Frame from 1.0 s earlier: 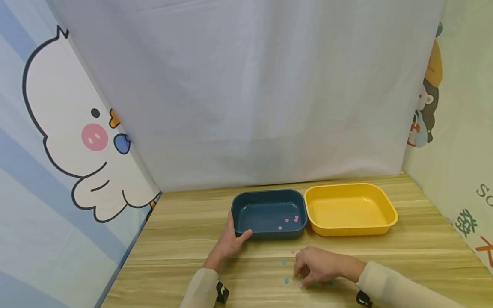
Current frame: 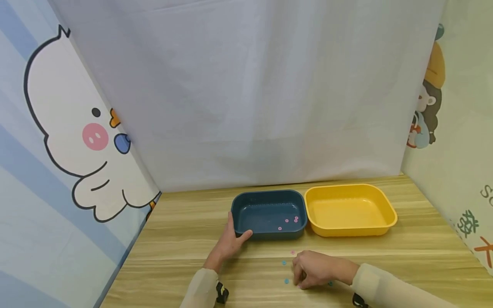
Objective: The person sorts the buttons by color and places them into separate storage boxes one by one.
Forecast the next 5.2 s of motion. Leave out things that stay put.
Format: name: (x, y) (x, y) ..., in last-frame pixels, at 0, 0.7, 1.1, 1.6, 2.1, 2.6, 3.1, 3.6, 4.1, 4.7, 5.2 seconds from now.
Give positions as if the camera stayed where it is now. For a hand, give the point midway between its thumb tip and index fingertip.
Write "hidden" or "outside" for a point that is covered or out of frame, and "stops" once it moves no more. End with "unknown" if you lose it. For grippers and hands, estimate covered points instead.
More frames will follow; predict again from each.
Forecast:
small pink button: hidden hidden hidden (294, 255) (294, 239) (290, 221) (285, 215) (283, 211) (282, 212) (281, 224) (281, 224)
right hand: (291, 279) (295, 278) (294, 268) (291, 251) (289, 235) (284, 216) (278, 211) (276, 207) (275, 208) (279, 206) (284, 218)

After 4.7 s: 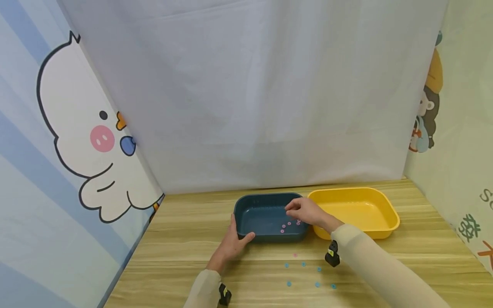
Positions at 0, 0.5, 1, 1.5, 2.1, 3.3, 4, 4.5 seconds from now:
small pink button: (295, 255) (295, 255) (295, 255) (295, 255) (295, 255) hidden hidden (294, 236)
right hand: (281, 208) (287, 220) (291, 241) (290, 249) (288, 251) (294, 251) (293, 247) (288, 232)

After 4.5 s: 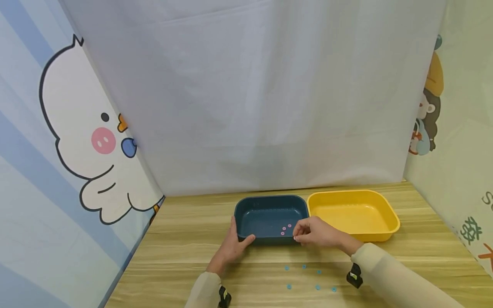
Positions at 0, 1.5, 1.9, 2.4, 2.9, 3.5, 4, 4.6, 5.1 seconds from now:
small pink button: (294, 238) (291, 218) hidden hidden hidden (280, 235) stops
left hand: (240, 221) (240, 221) (240, 221) (240, 221) (240, 220) (238, 209) (266, 223) (282, 255) (283, 257)
right hand: (289, 234) (285, 214) (285, 214) (289, 215) (300, 217) (318, 215) (346, 212) (370, 210) (375, 209)

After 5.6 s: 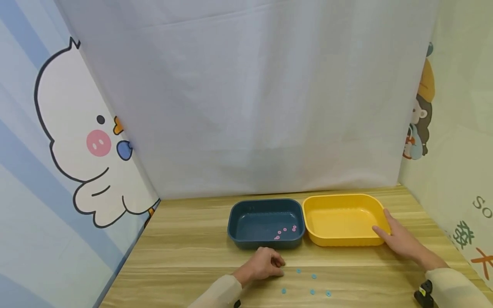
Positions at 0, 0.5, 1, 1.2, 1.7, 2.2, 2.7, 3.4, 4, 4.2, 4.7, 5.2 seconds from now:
small blue button: hidden hidden hidden hidden hidden (303, 245) (312, 223) (313, 219) (313, 219) (313, 220) stops
left hand: (280, 263) (279, 265) (279, 265) (278, 266) (280, 261) (298, 239) (306, 218) (308, 215) (308, 214) (308, 213) (306, 216) (305, 244)

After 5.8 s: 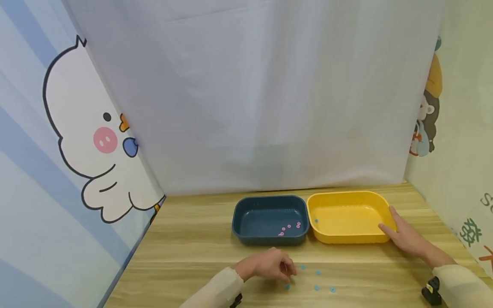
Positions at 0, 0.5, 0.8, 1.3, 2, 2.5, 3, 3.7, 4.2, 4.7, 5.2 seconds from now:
small blue button: (287, 286) (287, 286) hidden hidden hidden hidden hidden (303, 250) (315, 224) (323, 220) (322, 218)
left hand: (287, 271) (284, 279) (285, 278) (284, 278) (282, 277) (281, 276) (283, 268) (296, 244) (307, 220) (314, 216) (314, 214)

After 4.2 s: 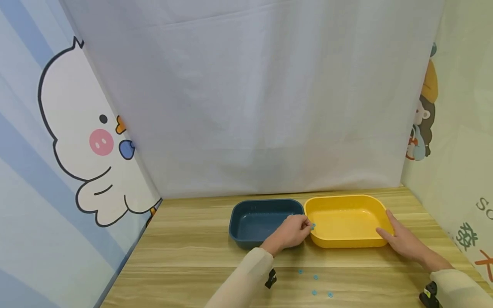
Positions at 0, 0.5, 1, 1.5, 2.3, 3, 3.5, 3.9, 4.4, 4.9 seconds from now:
left hand: (304, 224) (311, 219) (311, 217) (311, 216) (305, 244) (295, 262) (297, 265) (296, 266) (295, 263) (303, 258)

